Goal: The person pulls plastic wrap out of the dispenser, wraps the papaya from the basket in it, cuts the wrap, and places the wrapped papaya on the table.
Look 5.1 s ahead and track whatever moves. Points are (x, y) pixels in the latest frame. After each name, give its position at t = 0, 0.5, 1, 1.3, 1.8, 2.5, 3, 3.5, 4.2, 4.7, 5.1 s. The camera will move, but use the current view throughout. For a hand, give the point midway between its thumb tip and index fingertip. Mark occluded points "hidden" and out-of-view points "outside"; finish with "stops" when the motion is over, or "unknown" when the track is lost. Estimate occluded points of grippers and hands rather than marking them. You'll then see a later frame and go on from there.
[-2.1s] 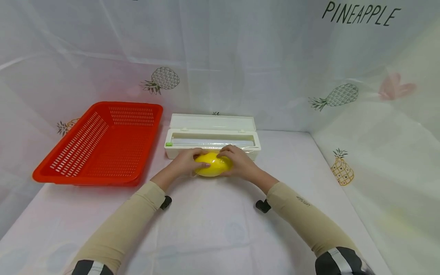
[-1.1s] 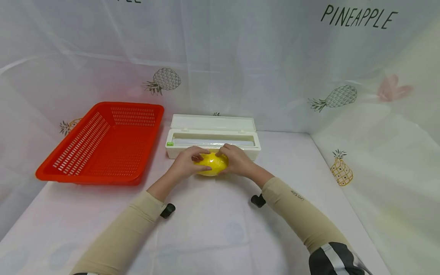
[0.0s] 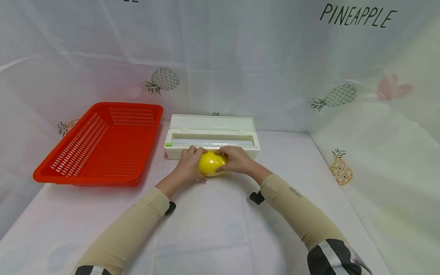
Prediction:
left hand: (207, 167) (207, 166) (206, 165) (207, 163) (204, 162) (204, 162) (204, 162) (199, 157) (173, 144) stops

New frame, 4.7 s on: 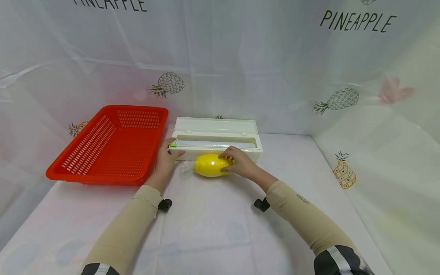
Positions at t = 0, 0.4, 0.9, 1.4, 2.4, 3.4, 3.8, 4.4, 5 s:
green sliding cutter: (173, 145) (173, 145) (173, 145) (173, 145) (176, 144) (187, 145) (195, 145) (211, 146) (218, 146)
right hand: (220, 166) (218, 163) (197, 149) (180, 145) (177, 148) (187, 150) (195, 150) (210, 150) (218, 149)

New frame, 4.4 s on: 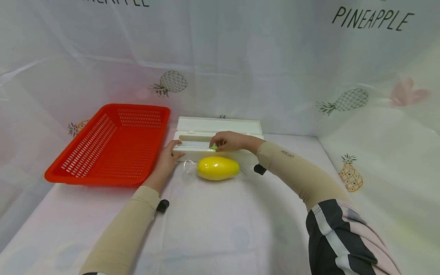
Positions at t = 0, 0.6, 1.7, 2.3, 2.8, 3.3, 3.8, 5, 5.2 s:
green sliding cutter: (214, 147) (222, 148) (223, 147) (246, 148) (261, 149) (263, 149) hidden (264, 150) (264, 150)
right hand: (213, 151) (222, 151) (222, 151) (244, 152) (261, 153) (263, 150) (231, 154) (221, 157) (221, 164)

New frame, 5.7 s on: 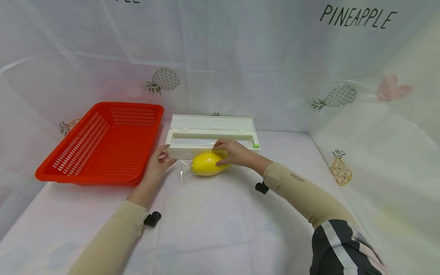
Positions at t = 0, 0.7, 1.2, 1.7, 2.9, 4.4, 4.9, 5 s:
yellow papaya: (211, 163) (210, 163) (210, 163) (211, 162) (213, 170) (212, 168) (215, 170) (217, 172)
clear plastic wrap sheet: (210, 161) (209, 162) (210, 161) (211, 161) (213, 169) (212, 168) (215, 170) (217, 172)
left hand: (171, 153) (190, 161) (203, 156) (204, 161) (209, 168) (209, 167) (211, 172) (212, 175)
right hand: (214, 160) (213, 160) (212, 159) (213, 159) (218, 169) (214, 165) (218, 169) (219, 171)

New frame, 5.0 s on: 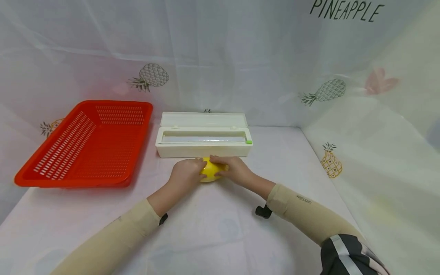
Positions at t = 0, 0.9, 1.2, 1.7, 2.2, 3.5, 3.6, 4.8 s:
yellow papaya: (210, 170) (210, 180) (211, 179) (205, 181) stops
clear plastic wrap sheet: (210, 170) (207, 185) stops
left hand: (205, 172) (210, 175) (213, 180) (208, 178) (207, 173) stops
right hand: (212, 168) (215, 176) (219, 178) (213, 180) (216, 197) (220, 222) (219, 222) (220, 212)

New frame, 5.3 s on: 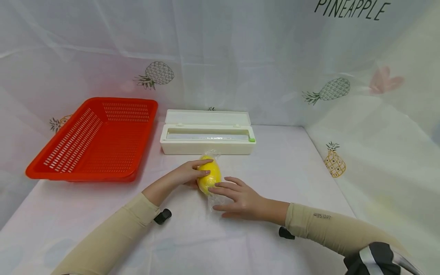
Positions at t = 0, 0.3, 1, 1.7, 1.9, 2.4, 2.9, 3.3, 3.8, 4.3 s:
left hand: (212, 169) (212, 168) (213, 175) (211, 201) (212, 204) (214, 195) (214, 182) stops
right hand: (218, 214) (217, 209) (217, 210) (221, 202) (221, 197) (223, 192) (224, 179) (220, 177) stops

